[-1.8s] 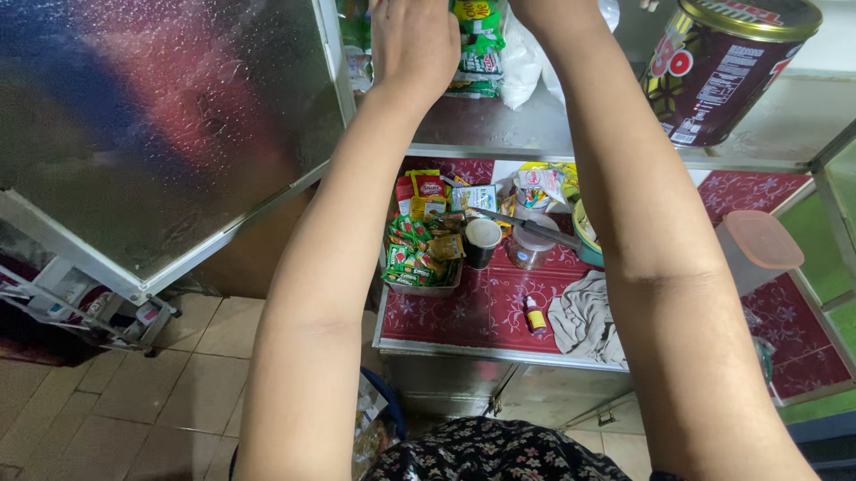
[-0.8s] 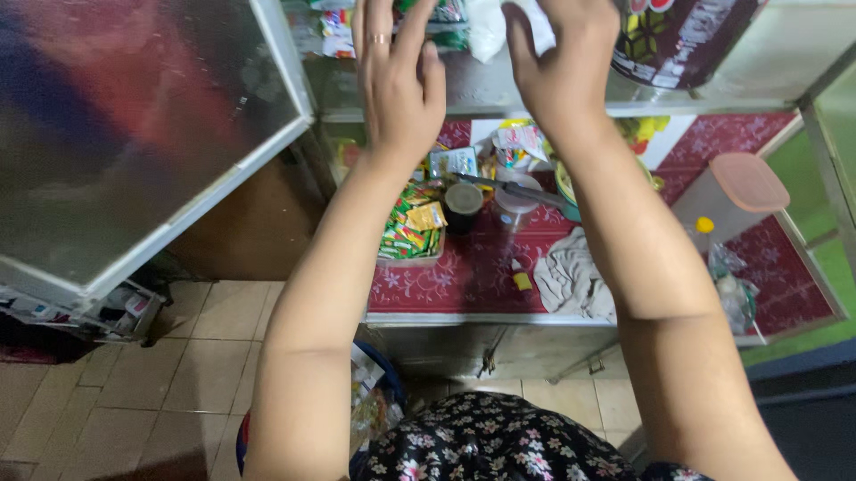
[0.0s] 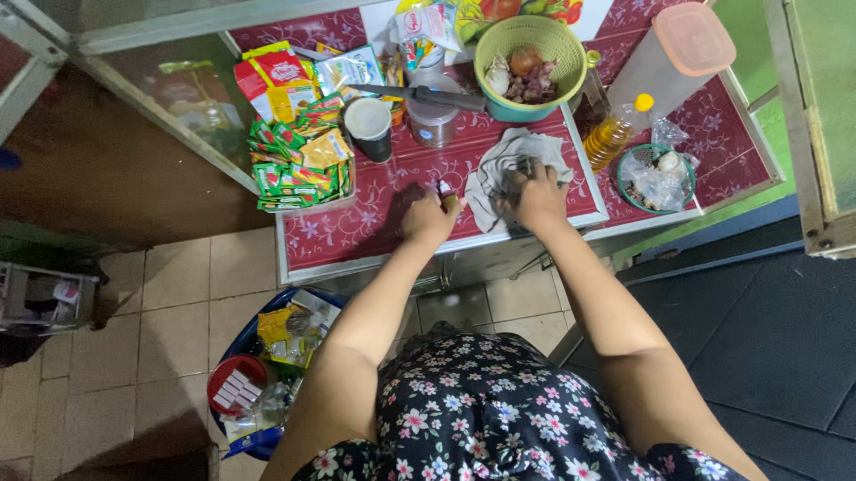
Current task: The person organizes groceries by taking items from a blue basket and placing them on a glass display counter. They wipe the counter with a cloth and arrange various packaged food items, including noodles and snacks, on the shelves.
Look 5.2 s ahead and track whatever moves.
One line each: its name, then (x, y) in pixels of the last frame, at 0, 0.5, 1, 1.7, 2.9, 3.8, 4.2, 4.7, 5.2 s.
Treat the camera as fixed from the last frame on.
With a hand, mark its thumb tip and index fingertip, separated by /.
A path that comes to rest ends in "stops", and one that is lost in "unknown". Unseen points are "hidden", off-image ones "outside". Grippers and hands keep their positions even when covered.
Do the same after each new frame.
small dropper bottle with yellow label: (448, 198) (460, 195) (431, 222) (323, 216) (69, 91) hidden hidden hidden hidden
grey cloth: (511, 174) (515, 180) (442, 190) (336, 237) (161, 177) outside outside (51, 160) (212, 267)
left hand: (463, 203)/(437, 201) (464, 208)/(456, 188) (437, 232)/(427, 202) (318, 216)/(338, 193) (142, 98)/(98, 44) outside outside outside (190, 228)/(188, 202)
right hand: (503, 204)/(508, 174) (528, 183)/(526, 158) (447, 151)/(452, 148) (342, 230)/(349, 184) (195, 153)/(147, 95) outside outside (95, 82)/outside (227, 225)/(205, 186)

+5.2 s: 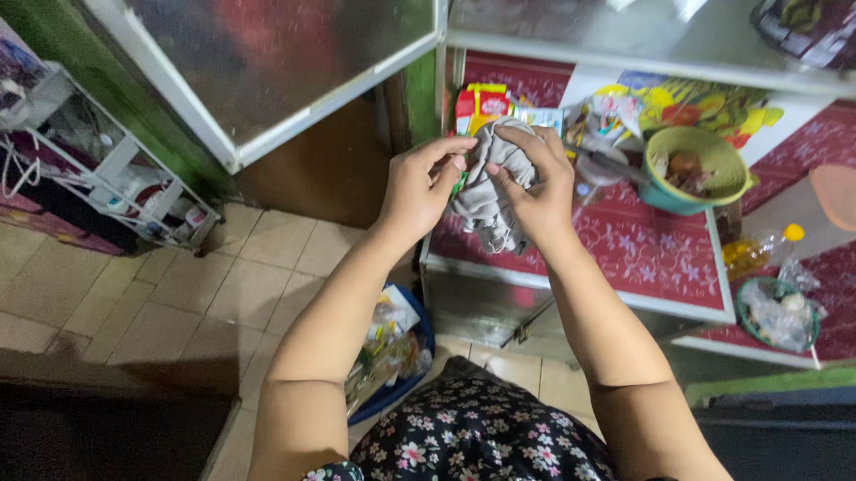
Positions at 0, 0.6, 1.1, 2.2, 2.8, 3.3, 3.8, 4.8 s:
grey cloth: (492, 184) (469, 289) (427, 331) (385, 370) (394, 367) (401, 366) (464, 354) (567, 352)
plastic tub with red lid: (307, 324) (307, 324) (307, 324) (314, 350) (309, 344) (303, 340) (338, 295) (580, 273)
wrapped pack of small pink-white boxes: (311, 324) (311, 324) hidden (330, 366) (330, 361) (328, 358) (380, 308) (547, 277)
left hand: (461, 160)/(471, 141) (385, 266)/(391, 254) (312, 326)/(315, 318) (321, 375)/(315, 382) (316, 371)/(312, 374) (311, 373)/(308, 374) (352, 311)/(346, 317) (509, 272)/(504, 275)
right hand: (488, 168)/(503, 131) (467, 272)/(472, 241) (428, 321)/(428, 295) (387, 363)/(390, 341) (395, 359)/(398, 338) (408, 359)/(404, 341) (476, 333)/(475, 330) (552, 311)/(578, 304)

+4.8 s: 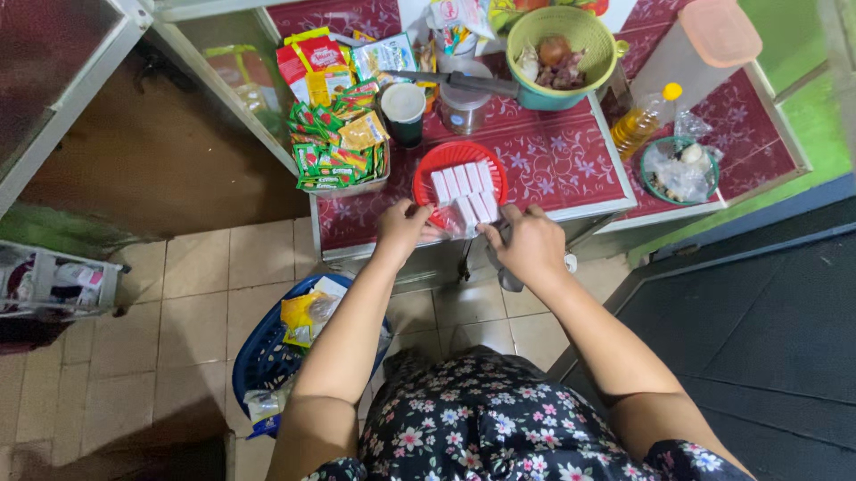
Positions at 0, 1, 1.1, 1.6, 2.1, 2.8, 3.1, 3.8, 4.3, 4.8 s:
grey cloth: (510, 262) (513, 250) (528, 233) (448, 201) (456, 199) (468, 227) (452, 209) (517, 149) stops
plastic tub with red lid: (460, 182) (474, 175) (474, 175) (474, 175) (474, 175) (474, 175) (474, 175) (474, 175) (565, 143) (582, 131)
wrapped pack of small pink-white boxes: (465, 195) (462, 194) (451, 201) (437, 217) (423, 231) (413, 228) (414, 212) (438, 221) (443, 201) (443, 201)
left hand: (432, 203)/(429, 209) (441, 207)/(442, 210) (425, 207)/(431, 204) (418, 199)/(424, 187) (435, 213)/(427, 190) (405, 206)/(428, 209) (429, 202)/(434, 195) (416, 201)/(417, 208) (482, 173)/(476, 165) (487, 175)/(485, 163)
right hand: (482, 228)/(505, 211) (500, 218)/(515, 205) (517, 195)/(532, 189) (428, 210)/(425, 171) (460, 184)/(461, 152) (454, 225)/(455, 178) (456, 214)/(458, 164) (508, 177)/(517, 119) (522, 173)/(508, 127) (519, 166)/(503, 129)

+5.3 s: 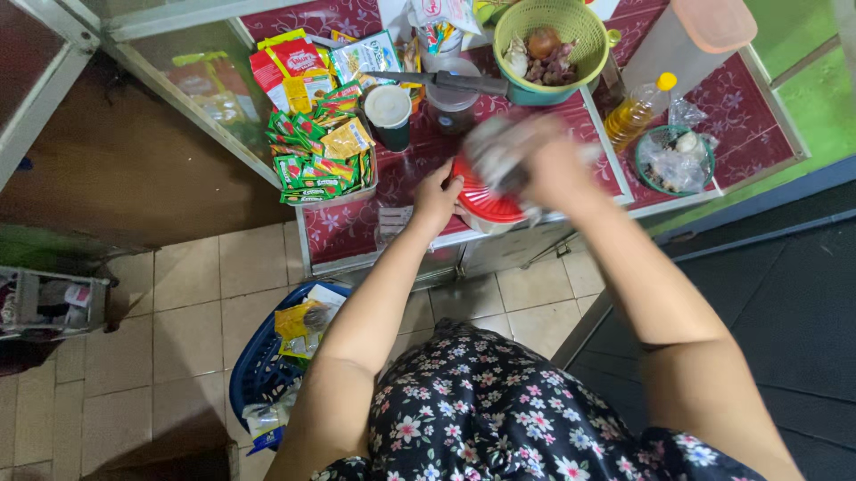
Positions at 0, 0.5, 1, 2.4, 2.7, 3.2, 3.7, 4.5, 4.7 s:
grey cloth: (506, 154) (538, 111) (599, 112) (550, 134) (539, 113) (557, 121) (574, 162) (546, 280) (546, 269)
plastic tub with red lid: (492, 190) (509, 168) (511, 156) (506, 171) (499, 155) (492, 158) (483, 202) hidden hidden
left hand: (460, 179)/(458, 164) (468, 178)/(457, 159) (478, 185)/(462, 168) (473, 175)/(457, 178) (471, 170)/(457, 164) (468, 176)/(460, 153) (469, 186)/(457, 157) (453, 206)/(442, 167) (436, 179)/(420, 121)
right hand: (529, 182)/(496, 152) (543, 153)/(555, 111) (599, 117)/(611, 82) (526, 167)/(522, 133) (544, 133)/(552, 123) (553, 132)/(562, 119) (568, 153)/(570, 133) (517, 246)/(526, 208) (529, 218)/(546, 177)

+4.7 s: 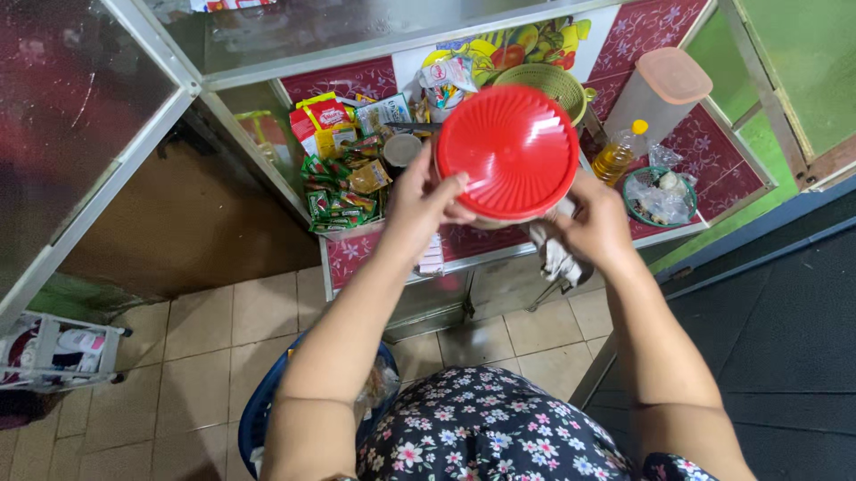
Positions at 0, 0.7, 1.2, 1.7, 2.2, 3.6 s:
grey cloth: (556, 251) (511, 114) (483, 104) (470, 119) (490, 171) (504, 229)
plastic tub with red lid: (506, 156) (443, 28) outside outside hidden hidden
wrapped pack of small pink-white boxes: (431, 254) (431, 254) (431, 254) (431, 254) (431, 254) (424, 235)
left hand: (462, 175)/(447, 134) outside (409, 3)/outside (402, 30)/outside (413, 165)/(401, 134) (412, 253)/(390, 229)
right hand: (538, 213)/(549, 177) (486, 72)/outside (451, 60)/outside (439, 85)/outside (473, 144)/(481, 104) (436, 264)/(438, 216)

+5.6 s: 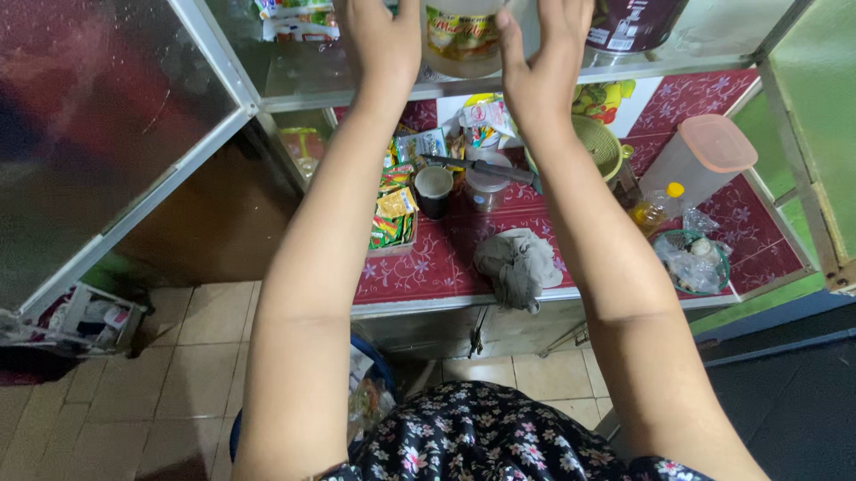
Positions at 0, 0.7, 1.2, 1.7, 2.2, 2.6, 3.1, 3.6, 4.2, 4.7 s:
bunch of yellow packets: (297, 384) (297, 384) (297, 384) (297, 384) (297, 384) (282, 402) (288, 402) (286, 412) (310, 381) (376, 301)
small clear jar with brown contents: hidden hidden hidden (322, 385) (322, 385) (322, 385) (318, 398) (312, 411) (329, 374) (447, 285)
right hand: (503, 19)/outside (415, 252)/(411, 218) (363, 341)/(350, 326) (338, 414)/(329, 404) (348, 422)/(344, 412) (330, 401)/(323, 380) (327, 413)/(315, 396) (311, 422)/(303, 405) (319, 391)/(328, 369) (433, 302)/(451, 288)

